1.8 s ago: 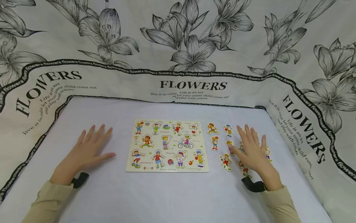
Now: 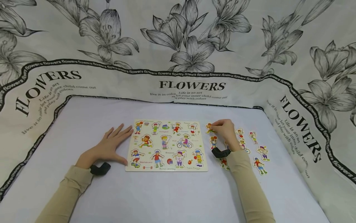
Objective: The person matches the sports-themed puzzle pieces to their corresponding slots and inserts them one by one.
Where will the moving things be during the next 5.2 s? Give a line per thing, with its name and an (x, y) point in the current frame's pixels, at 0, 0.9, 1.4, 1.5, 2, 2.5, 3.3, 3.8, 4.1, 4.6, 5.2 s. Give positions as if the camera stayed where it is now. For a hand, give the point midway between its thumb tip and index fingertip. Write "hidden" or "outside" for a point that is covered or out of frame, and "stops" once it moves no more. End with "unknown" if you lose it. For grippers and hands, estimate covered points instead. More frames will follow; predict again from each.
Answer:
running child puzzle piece: (211, 128) (211, 128) (209, 127) (209, 126) (201, 124) (189, 120) (168, 122) (155, 127) (150, 132) (146, 140) (146, 141)
right hand: (216, 127) (217, 128) (216, 127) (215, 126) (207, 124) (195, 120) (173, 123) (160, 129) (155, 134) (152, 141) (152, 143)

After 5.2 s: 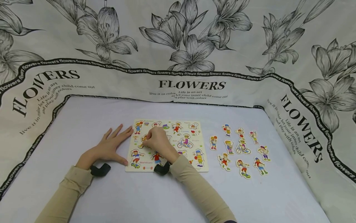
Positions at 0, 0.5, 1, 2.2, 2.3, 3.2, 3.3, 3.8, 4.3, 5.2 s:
right hand: (151, 143) (151, 143) (151, 142) (162, 139) (166, 138) (198, 130) (202, 130) (217, 134) (219, 142) (218, 142)

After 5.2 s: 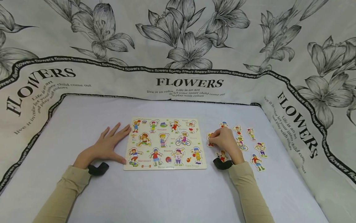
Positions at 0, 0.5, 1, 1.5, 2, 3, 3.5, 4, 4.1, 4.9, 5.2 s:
basketball player puzzle piece: (211, 140) (207, 136) (199, 131) (188, 128) (176, 127) (154, 124) (142, 124) (136, 125) stops
right hand: (216, 139) (212, 137) (204, 132) (193, 128) (182, 127) (159, 123) (147, 124) (142, 125) stops

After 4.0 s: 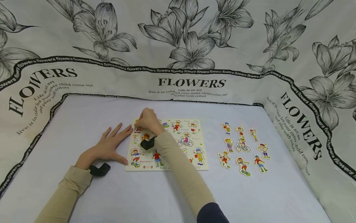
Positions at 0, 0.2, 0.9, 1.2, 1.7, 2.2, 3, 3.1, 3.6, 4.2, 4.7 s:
right hand: (144, 125) (143, 126) (144, 126) (145, 124) (161, 120) (180, 120) (216, 120) (221, 121) (233, 125) stops

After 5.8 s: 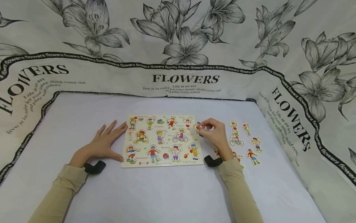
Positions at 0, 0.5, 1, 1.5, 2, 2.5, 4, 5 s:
blue-capped table tennis player puzzle piece: (199, 128) (197, 141) (197, 152) (195, 152) stops
soccer player puzzle piece: (219, 153) (219, 153) (219, 153) (219, 153) (219, 153) hidden (218, 153) (206, 140)
right hand: (205, 127) (204, 141) (203, 152) (201, 151) (199, 149) (208, 145) (222, 150) (210, 139)

